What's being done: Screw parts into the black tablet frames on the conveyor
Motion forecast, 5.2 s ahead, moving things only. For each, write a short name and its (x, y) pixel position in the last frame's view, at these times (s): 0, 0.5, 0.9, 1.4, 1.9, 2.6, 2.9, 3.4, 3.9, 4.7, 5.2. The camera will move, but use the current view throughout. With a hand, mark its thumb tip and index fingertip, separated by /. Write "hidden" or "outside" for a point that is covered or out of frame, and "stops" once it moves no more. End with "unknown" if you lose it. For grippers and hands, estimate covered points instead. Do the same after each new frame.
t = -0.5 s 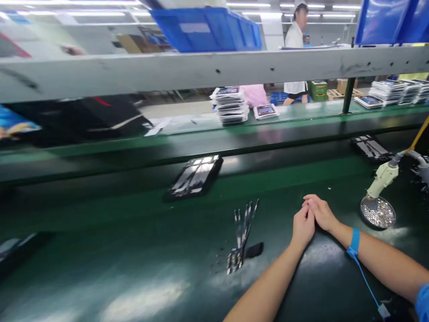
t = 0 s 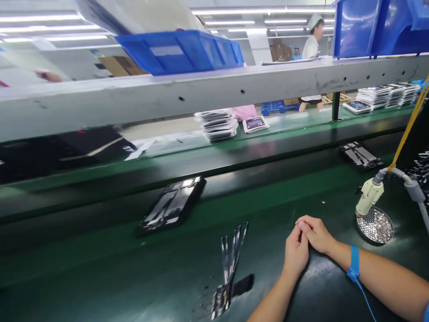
bunch of thin black cable parts: (228, 277) (228, 277) (228, 277) (228, 277) (228, 277) (228, 277) (241, 273) (242, 270) (241, 278) (244, 284) (245, 286)
left hand: (307, 226)/(312, 224) (307, 226)/(313, 225) (309, 226)/(315, 226) (309, 227)/(314, 226) (311, 227)/(317, 228) (229, 292)/(223, 270) (245, 316)/(240, 273) (249, 297)/(238, 286) (254, 302)/(246, 281) (245, 311)/(245, 307) (243, 316)/(245, 309)
right hand: (299, 223)/(295, 229) (300, 224)/(296, 227) (301, 224)/(297, 226) (301, 224)/(297, 227) (303, 223)/(300, 227) (251, 288)/(252, 276) (258, 274)/(254, 267) (260, 273)/(255, 266) (266, 277)/(258, 275) (264, 293)/(265, 285) (266, 295)/(267, 286)

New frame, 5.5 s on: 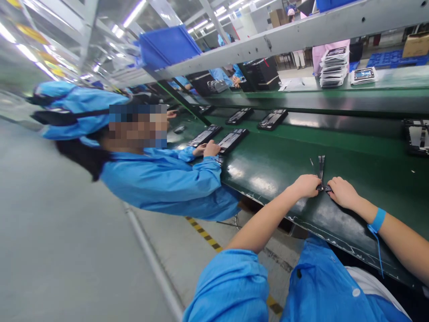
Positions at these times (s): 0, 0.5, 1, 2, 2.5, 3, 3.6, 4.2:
bunch of thin black cable parts: (321, 179) (321, 178) (319, 179) (324, 178) outside hidden outside outside
left hand: (316, 190)/(317, 189) (316, 190)/(317, 188) (314, 191)/(316, 189) (317, 192)/(316, 191) outside unknown
right hand: (330, 191)/(330, 189) (328, 192)/(328, 190) (327, 192)/(327, 189) (327, 193)/(327, 191) outside unknown

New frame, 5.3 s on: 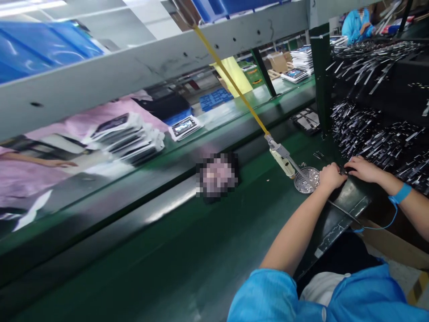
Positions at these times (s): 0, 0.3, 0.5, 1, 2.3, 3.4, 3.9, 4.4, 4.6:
black tablet frame: (219, 174) (219, 174) (219, 174) (219, 174) (219, 174) (219, 174) (189, 198) (168, 215) (181, 228)
left hand: (347, 177)/(338, 171) (343, 175)/(338, 170) (344, 175)/(339, 173) (343, 181)/(335, 178) (340, 173)/(339, 171) (242, 236)/(247, 236) unknown
right hand: (350, 172)/(344, 169) (349, 173)/(346, 170) (349, 173)/(346, 171) (348, 174)/(345, 170) (354, 168)/(346, 165) (324, 236)/(321, 236) unknown

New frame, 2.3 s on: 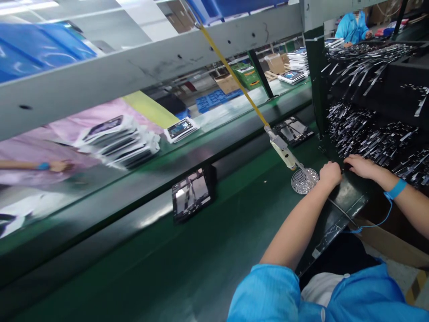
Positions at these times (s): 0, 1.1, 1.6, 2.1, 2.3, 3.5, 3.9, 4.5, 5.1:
black tablet frame: (192, 194) (192, 194) (183, 204) (173, 216) (185, 228) (280, 216) (279, 211) stops
pale green electric screwdriver: (283, 150) (283, 150) (283, 150) (283, 150) (283, 150) (283, 150) (283, 150) (292, 158) (291, 165)
left hand: (338, 174)/(337, 171) (238, 239)/(244, 239) unknown
right hand: (351, 169)/(344, 165) (322, 237)/(318, 237) unknown

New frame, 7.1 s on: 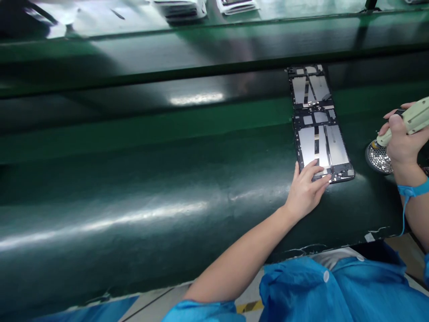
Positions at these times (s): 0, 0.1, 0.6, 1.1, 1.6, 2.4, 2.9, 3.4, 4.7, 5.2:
black tablet frame: (323, 146) (322, 146) (314, 148) (314, 147) (332, 148) (336, 147) (333, 145) (324, 146) (310, 83) (306, 81)
black tablet frame: (310, 86) (310, 86) (310, 86) (310, 86) (310, 86) (310, 86) (310, 86) (310, 86) (310, 86) (273, 94)
pale green electric screwdriver: (407, 121) (407, 124) (378, 155) (377, 156) (413, 127) (410, 118) (413, 118) (380, 152) (427, 127) (408, 117)
left hand: (325, 183)/(330, 179) (327, 182)/(331, 179) (332, 180)/(335, 177) (331, 180)/(335, 176) (330, 184)/(338, 180) (329, 185)/(337, 180) (328, 180)/(332, 173) (331, 179)/(334, 171) (307, 109)/(308, 106) unknown
right hand: (389, 118)/(401, 110) (398, 117)/(409, 108) (350, 162)/(359, 143) (340, 167)/(347, 153) (398, 119)/(410, 113) (381, 118)/(395, 115) (387, 116)/(398, 114) (347, 159)/(358, 144) (419, 125)/(415, 112) (421, 129)/(403, 126)

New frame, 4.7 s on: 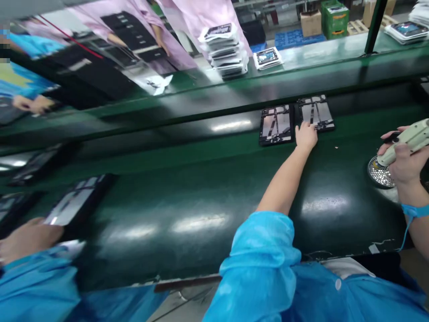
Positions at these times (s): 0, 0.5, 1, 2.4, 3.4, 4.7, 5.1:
black tablet frame: (315, 114) (295, 126) stops
black tablet frame: (277, 125) (273, 127) (270, 129) (337, 202) (335, 191) stops
pale green electric screwdriver: (407, 143) (400, 135) (400, 135) (381, 148) (388, 142) stops
right hand: (397, 142)/(396, 132) (412, 144)/(400, 142) (370, 183)/(384, 161) (363, 151)/(364, 145) (364, 149)/(368, 143) stops

